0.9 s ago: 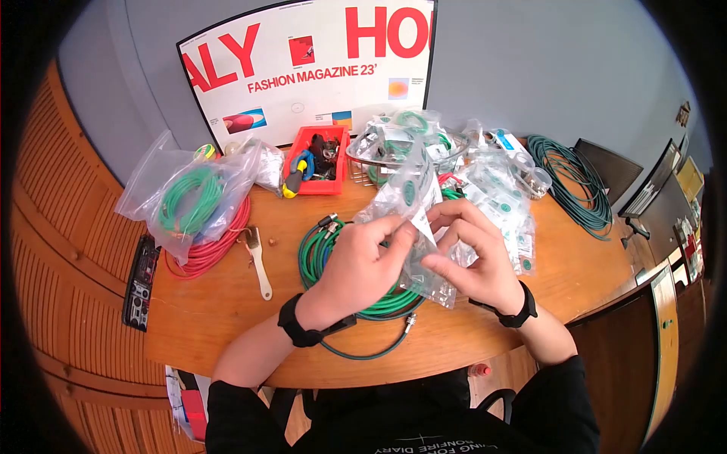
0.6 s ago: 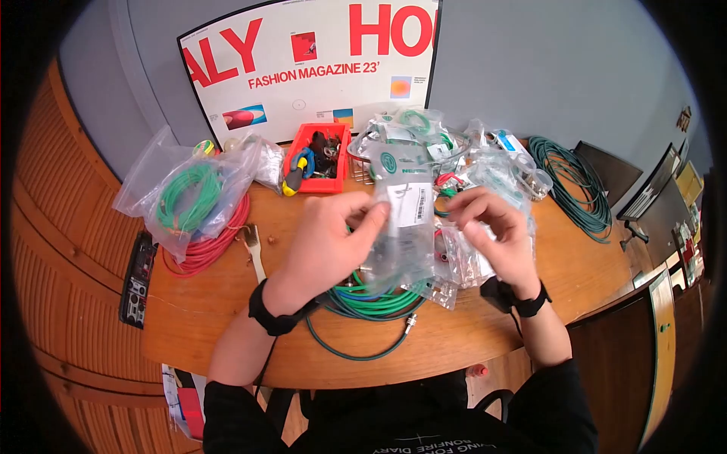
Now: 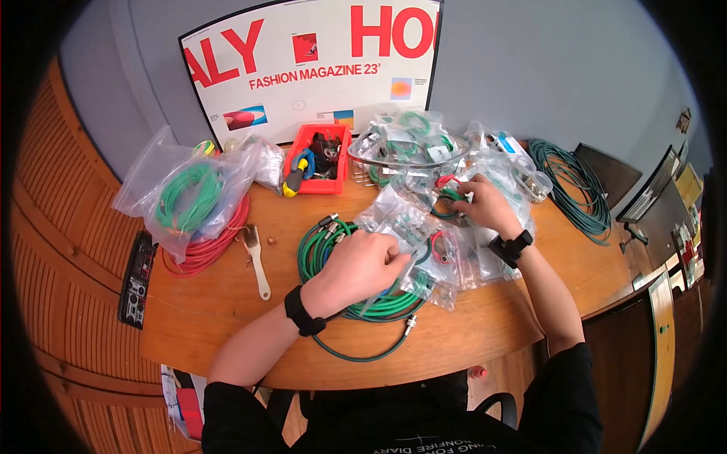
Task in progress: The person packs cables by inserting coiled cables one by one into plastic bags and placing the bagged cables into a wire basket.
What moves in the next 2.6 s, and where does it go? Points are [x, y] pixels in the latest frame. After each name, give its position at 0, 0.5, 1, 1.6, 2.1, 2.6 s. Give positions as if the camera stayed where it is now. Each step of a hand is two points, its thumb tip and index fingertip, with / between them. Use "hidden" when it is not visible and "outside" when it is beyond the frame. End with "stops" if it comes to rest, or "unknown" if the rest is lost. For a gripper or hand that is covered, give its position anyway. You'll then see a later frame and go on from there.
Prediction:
clear plastic bag with green logo: [398, 247] [393, 247] [403, 246] [422, 244] [416, 227] [412, 116]
small coiled green cable: [452, 197] [439, 258] [437, 258] [440, 256] [417, 251] [422, 125]
left hand: [406, 259]/[387, 262] [405, 249]/[391, 256] [403, 250]/[392, 254] [395, 212]/[390, 188] [398, 212]/[406, 199] [357, 182]/[362, 175]
right hand: [458, 204]/[460, 192] [471, 264]/[458, 262] [456, 268]/[448, 265] [458, 277]/[457, 266] [472, 238]/[468, 214] [435, 114]/[437, 120]

